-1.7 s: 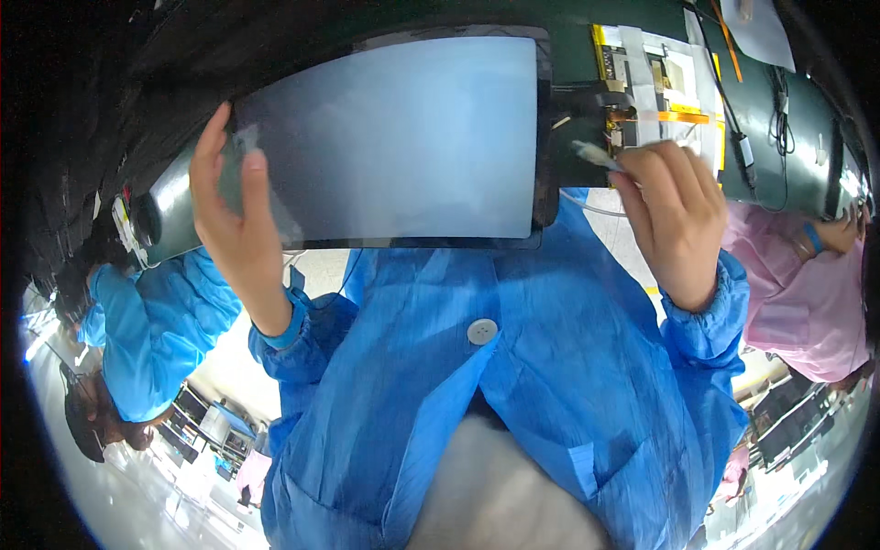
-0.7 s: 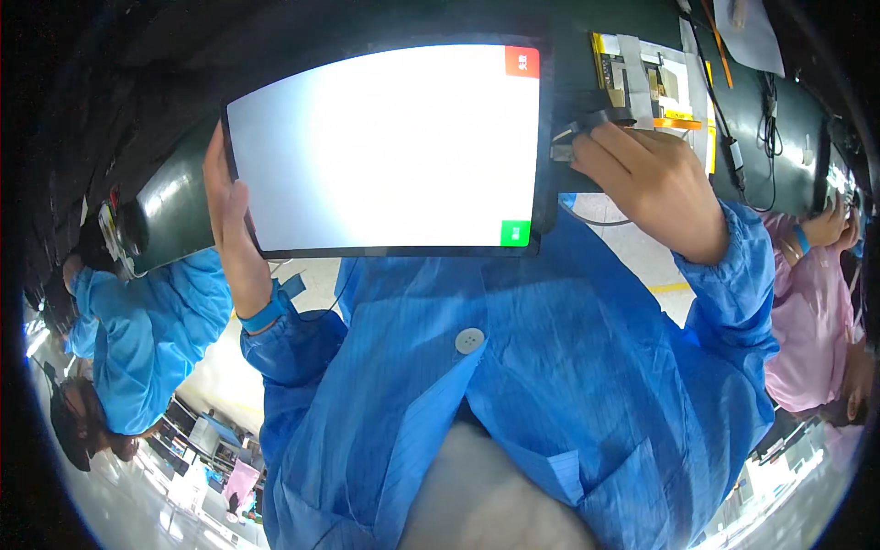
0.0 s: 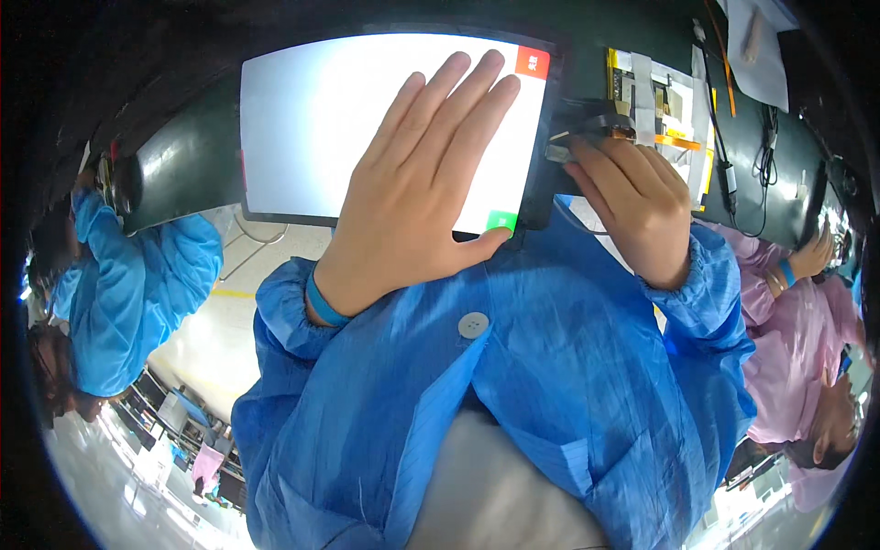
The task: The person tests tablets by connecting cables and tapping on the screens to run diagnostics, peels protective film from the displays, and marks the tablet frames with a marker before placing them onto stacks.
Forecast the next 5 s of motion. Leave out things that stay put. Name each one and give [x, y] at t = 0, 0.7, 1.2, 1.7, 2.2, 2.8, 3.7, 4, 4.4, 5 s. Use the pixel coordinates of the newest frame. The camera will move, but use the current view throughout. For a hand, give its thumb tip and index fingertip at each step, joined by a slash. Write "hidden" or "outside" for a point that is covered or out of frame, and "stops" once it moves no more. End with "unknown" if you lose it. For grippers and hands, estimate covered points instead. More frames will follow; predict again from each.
white USB cable: [562, 154] [557, 164] [557, 170] [584, 170] [654, 198] [622, 196] [558, 172] stops
left hand: [497, 217]/[517, 89] [539, 162]/[537, 44] [548, 132]/[568, 33] [547, 158]/[537, 52] [302, 182]/[250, 114] [320, 193]/[234, 125] [229, 123]/[231, 75] [256, 135]/[235, 76] [517, 178]/[504, 17] [524, 169]/[537, 43]
right hand: [584, 173]/[584, 152] [582, 185]/[579, 163] [593, 192]/[584, 165] [596, 181]/[598, 164] [655, 209]/[654, 206] [627, 206]/[629, 192] [576, 189]/[583, 170] [577, 190]/[582, 171] [574, 192]/[590, 175] [589, 204]/[584, 181]

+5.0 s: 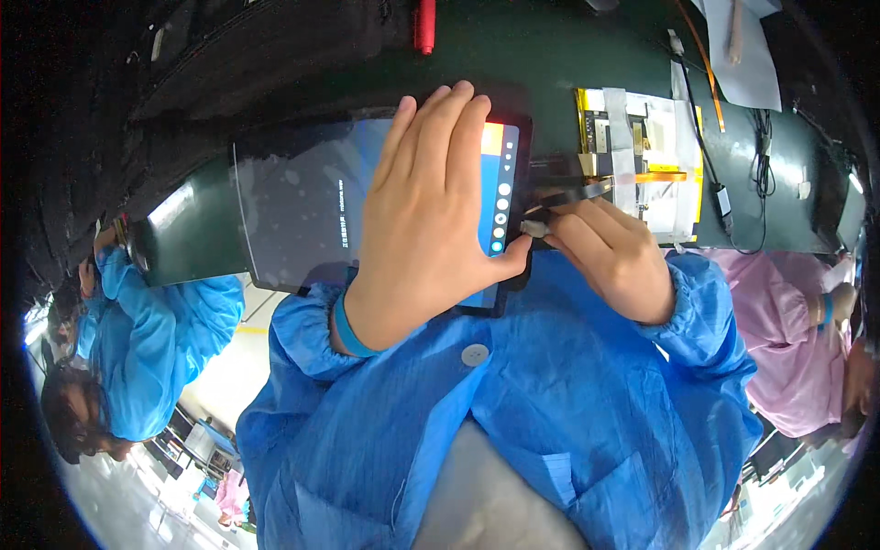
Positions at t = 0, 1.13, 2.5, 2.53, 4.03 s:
black tablet: [378, 209] [378, 209] [387, 180] [386, 181] [380, 195]
black adapter cable with gray plug: [701, 144] [708, 158] [546, 203] [544, 202] [581, 271]
left hand: [503, 227]/[494, 102] [510, 285]/[548, 260] [245, 234]/[235, 182] [247, 236]/[236, 182] [470, 333]/[476, 302]
right hand: [571, 252]/[563, 231] [723, 131]/[730, 114] [567, 217]/[580, 209] [568, 215]/[579, 207] outside

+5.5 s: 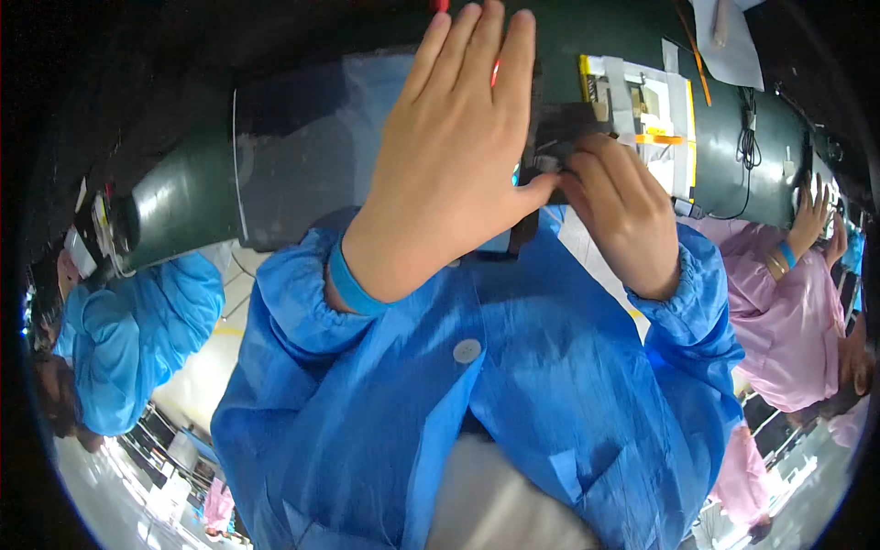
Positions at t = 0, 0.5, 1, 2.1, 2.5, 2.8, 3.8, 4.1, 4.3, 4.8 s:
black adapter cable with gray plug: [553, 164] [556, 165] [562, 171] [551, 172] [550, 170] [547, 164] [605, 182] [605, 182] [605, 182] [546, 173]
right hand: [580, 189]/[581, 166] [575, 187]/[584, 169] [584, 193]/[583, 174] [577, 197]/[578, 184] [579, 196]/[578, 181] [575, 185]/[576, 176] outside outside [624, 43]/[619, 5] [573, 188]/[577, 175]

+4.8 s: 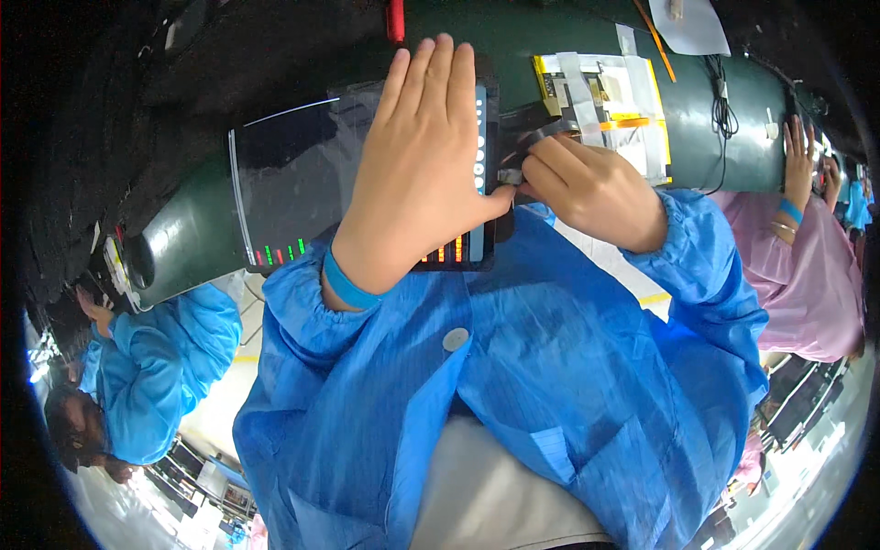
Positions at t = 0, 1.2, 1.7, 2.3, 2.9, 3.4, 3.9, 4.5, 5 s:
black tablet: [364, 176] [364, 176] [364, 176] [364, 176] [364, 176] [358, 174] [301, 185] [342, 186] [351, 185]
black adapter cable with gray plug: [514, 176] [673, 110] [676, 124] [680, 142] stops
left hand: [494, 173]/[471, 47] [493, 264]/[520, 225] [503, 125]/[495, 90] [566, 123]/[578, 116] [482, 118]/[472, 15] [378, 266]/[352, 206] [176, 300]/[163, 241] [303, 149]/[312, 83] [415, 261]/[416, 197]
right hand: [544, 186]/[545, 173] [647, 83]/[643, 61] [563, 101]/[542, 102] [611, 151]/[596, 135] [614, 167]/[596, 137] [539, 242]/[501, 190] [528, 223]/[540, 199] outside outside

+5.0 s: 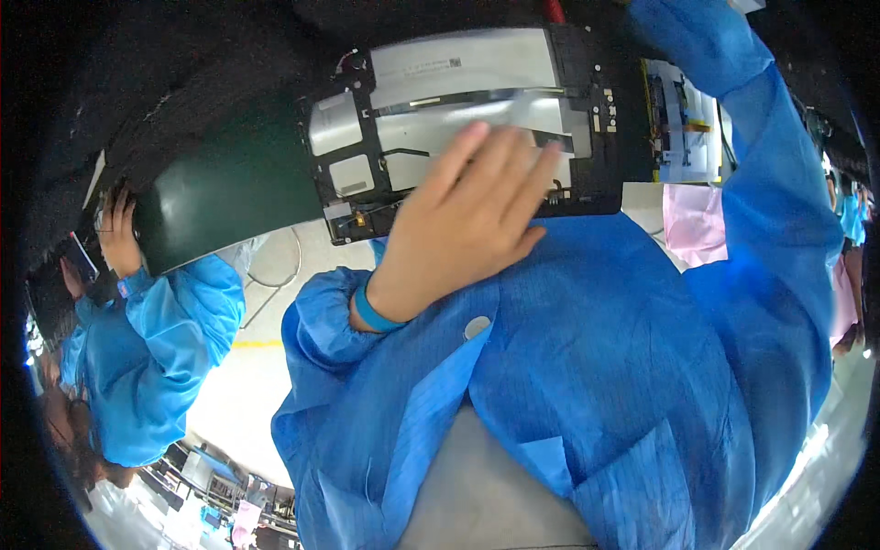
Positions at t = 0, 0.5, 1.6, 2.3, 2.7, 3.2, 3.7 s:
black tablet: [461, 131] [461, 131] [461, 131] [502, 125] [655, 105] hidden hidden
red marker: [554, 10] hidden [715, 277] [643, 221] [812, 236] hidden hidden
left hand: [522, 226]/[551, 159] [444, 238]/[427, 157] [358, 221]/[286, 145] [320, 140]/[308, 82] outside [415, 82]/outside unknown
right hand: outside [731, 167]/[731, 155] [673, 198]/[678, 180] [656, 164]/[683, 151] [810, 164]/[804, 153] unknown

